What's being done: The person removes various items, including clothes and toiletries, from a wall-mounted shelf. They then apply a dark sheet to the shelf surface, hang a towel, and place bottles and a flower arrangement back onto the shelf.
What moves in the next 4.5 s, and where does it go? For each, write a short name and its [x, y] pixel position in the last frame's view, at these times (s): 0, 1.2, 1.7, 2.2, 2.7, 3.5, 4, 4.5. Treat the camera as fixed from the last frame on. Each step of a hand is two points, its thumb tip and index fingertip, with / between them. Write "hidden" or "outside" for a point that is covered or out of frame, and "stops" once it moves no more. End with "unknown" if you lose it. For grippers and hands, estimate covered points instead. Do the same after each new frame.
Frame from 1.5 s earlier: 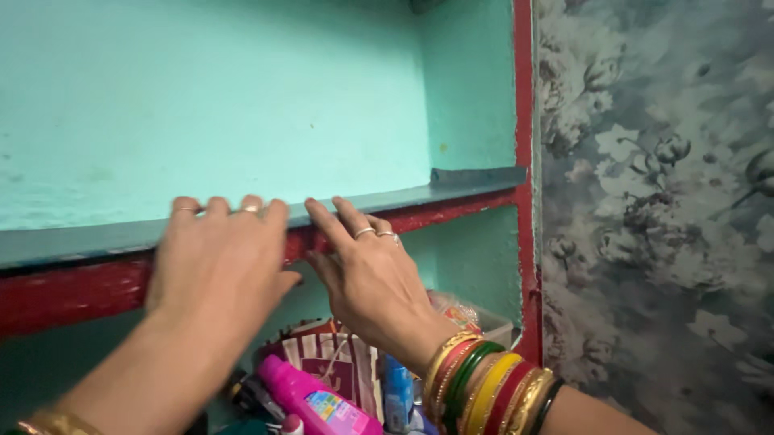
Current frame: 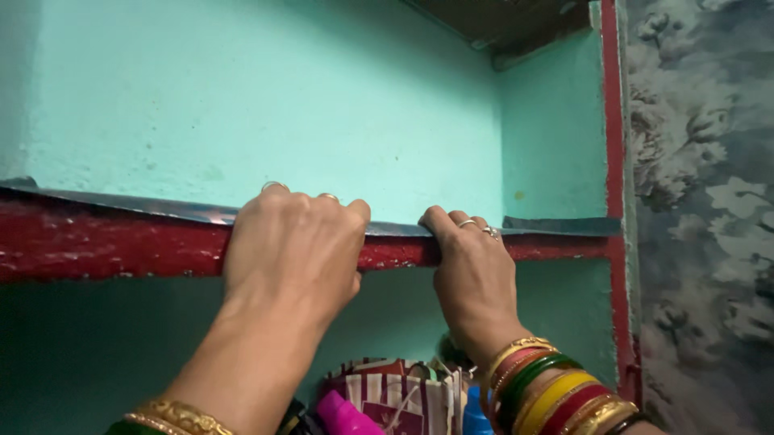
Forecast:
dark blue-grey liner sheet: [375, 228] [351, 415] [362, 428] [459, 208] [561, 213] [548, 102] [445, 114] [340, 331]
left hand: [333, 264]/[333, 249] outside outside [375, 210]/[379, 216] [472, 147]/[477, 145] [302, 51]/[354, 38] [271, 34]/[316, 1] [305, 427]/[366, 341]
right hand: [450, 251]/[431, 231] outside/[437, 434] outside [610, 208]/[589, 211] outside/[756, 143] [764, 101]/[737, 99] [666, 137]/[648, 144] [571, 331]/[570, 344]

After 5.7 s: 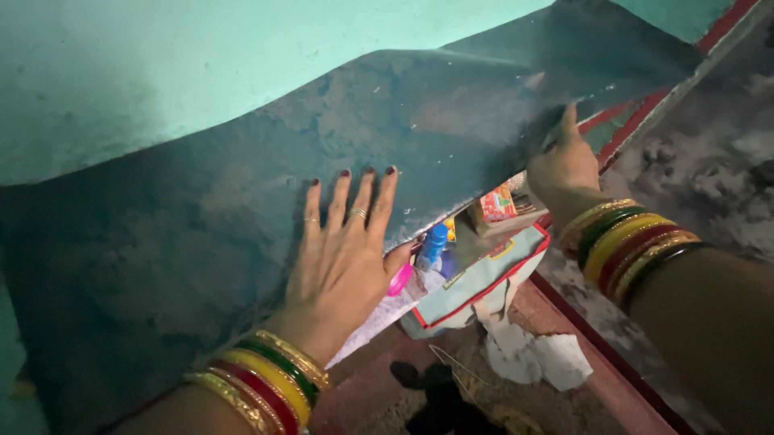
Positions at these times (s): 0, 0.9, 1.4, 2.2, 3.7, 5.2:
dark blue-grey liner sheet: [339, 151] [351, 167] [368, 166] outside stops
left hand: [410, 247]/[385, 170] [413, 249]/[392, 182] [404, 258]/[389, 190] [402, 304]/[405, 258] outside outside
right hand: [529, 149]/[575, 108] [519, 167]/[563, 155] [510, 181]/[536, 159] [575, 226]/[574, 230] outside outside

